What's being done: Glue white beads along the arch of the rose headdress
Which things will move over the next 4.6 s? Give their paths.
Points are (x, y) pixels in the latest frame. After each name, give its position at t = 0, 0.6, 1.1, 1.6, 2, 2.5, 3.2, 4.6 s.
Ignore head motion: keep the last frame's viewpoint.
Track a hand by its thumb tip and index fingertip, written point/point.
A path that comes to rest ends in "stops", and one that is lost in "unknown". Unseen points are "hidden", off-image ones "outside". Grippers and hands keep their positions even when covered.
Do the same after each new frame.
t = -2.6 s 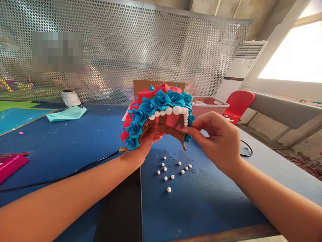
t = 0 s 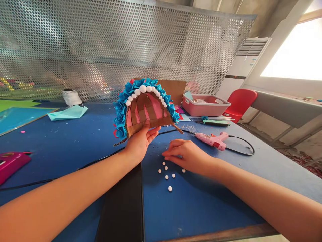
blue and red rose headdress: (146, 110) (152, 110) (157, 111) (158, 112) (158, 112) (151, 110) (146, 110) (148, 109)
pink hot glue gun: (212, 141) (212, 141) (212, 141) (212, 141) (212, 141) (212, 141) (212, 124) (203, 130)
white bead: (166, 106) (176, 112) (183, 117) hidden hidden hidden hidden hidden
white bead: (165, 158) (181, 139) (188, 123) (186, 124) (186, 122) (174, 113) (167, 107) (172, 111)
left hand: (152, 122)/(151, 117) (154, 121)/(157, 121) (158, 122)/(160, 119) (160, 122)/(159, 117) (159, 122)/(159, 118) (153, 122)/(152, 118) (152, 123)/(150, 118) (149, 121)/(148, 116)
right hand: (167, 157)/(162, 159) (183, 144)/(181, 142) (187, 126)/(191, 126) (185, 127)/(190, 127) (187, 126)/(191, 125) (218, 124)/(216, 121) (215, 132)/(209, 123) (204, 133)/(204, 132)

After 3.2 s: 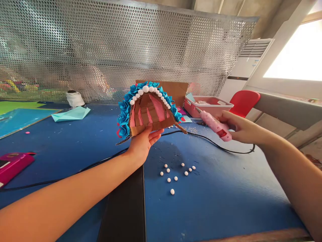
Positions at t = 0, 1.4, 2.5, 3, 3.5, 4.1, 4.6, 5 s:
pink hot glue gun: (215, 125) (207, 132) stops
white bead: (170, 108) (175, 112) (173, 112) (173, 111) (172, 110) stops
left hand: (154, 124)/(153, 119) (151, 122)/(150, 117) (149, 120)/(149, 115) (150, 119)/(148, 114) stops
right hand: (218, 133)/(212, 125) (208, 135)/(207, 133) (212, 136)/(211, 134) (212, 136)/(214, 137) (211, 136)/(209, 134) (212, 138)/(212, 137) (212, 138)/(214, 138) (213, 137)/(211, 137)

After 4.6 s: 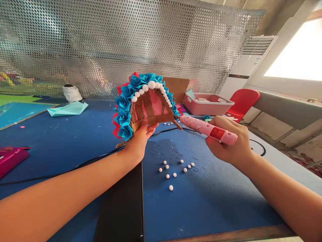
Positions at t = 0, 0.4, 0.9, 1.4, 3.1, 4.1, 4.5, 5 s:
pink hot glue gun: (208, 129) (208, 129) (208, 129) (208, 129) (205, 139) stops
white bead: (171, 106) (171, 106) (170, 105) (169, 104) (165, 103) hidden hidden hidden
white bead: (193, 164) (193, 164) (193, 164) (193, 164) (193, 164) (197, 123) (177, 104) (173, 110)

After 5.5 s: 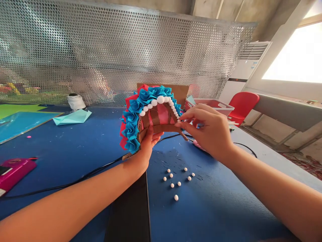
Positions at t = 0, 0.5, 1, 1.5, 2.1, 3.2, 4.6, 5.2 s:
white bead: (179, 121) (180, 122) hidden hidden (183, 123) (188, 123) hidden (197, 128)
right hand: (178, 123)/(181, 123) (183, 120)/(181, 120) (191, 113)/(188, 119) (186, 127)/(190, 125) (185, 125)/(187, 127) (191, 124)/(189, 126) (201, 119)/(197, 122) (193, 129)/(196, 129)

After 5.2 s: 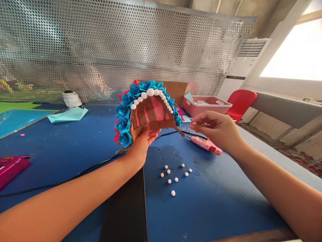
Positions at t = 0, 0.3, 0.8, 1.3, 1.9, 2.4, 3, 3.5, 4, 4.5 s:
white bead: (194, 124) hidden hidden hidden (181, 153) stops
white bead: (169, 171) (169, 171) (169, 171) (169, 171) (169, 171) (169, 171) (169, 171) (169, 172) (180, 143) (183, 124)
left hand: (150, 123)/(149, 117) (150, 122)/(148, 116) (149, 122)/(148, 117) (149, 121)/(147, 116) (151, 123)/(149, 118) (151, 124)/(150, 118) (150, 123)/(151, 119) (151, 122)/(150, 118) (151, 122)/(149, 117) (156, 123)/(157, 120)
right hand: (190, 126)/(192, 125) (185, 138)/(189, 143) (190, 150)/(186, 153) (190, 151)/(183, 148) (187, 151)/(186, 150) (193, 152)/(194, 154) (178, 163)/(176, 164) (171, 172)/(166, 173) (183, 147)/(181, 146) (186, 126)/(186, 127)

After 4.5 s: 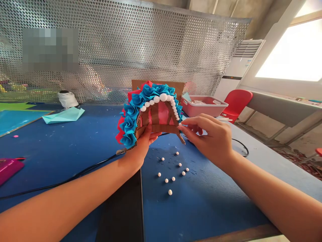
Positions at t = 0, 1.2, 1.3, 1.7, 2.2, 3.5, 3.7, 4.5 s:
white bead: (180, 124) (183, 126) (182, 127) (183, 127) (173, 119) (182, 129) (182, 129) (181, 126)
white bead: (173, 179) (173, 179) (173, 179) (173, 179) (173, 179) (183, 131) stops
right hand: (183, 126)/(182, 127) (184, 127)/(191, 128) (186, 125)/(191, 128) (184, 130)/(194, 131) (181, 159)/(186, 162) (184, 133)/(187, 135) (183, 133)/(188, 135) (184, 131)/(189, 133)

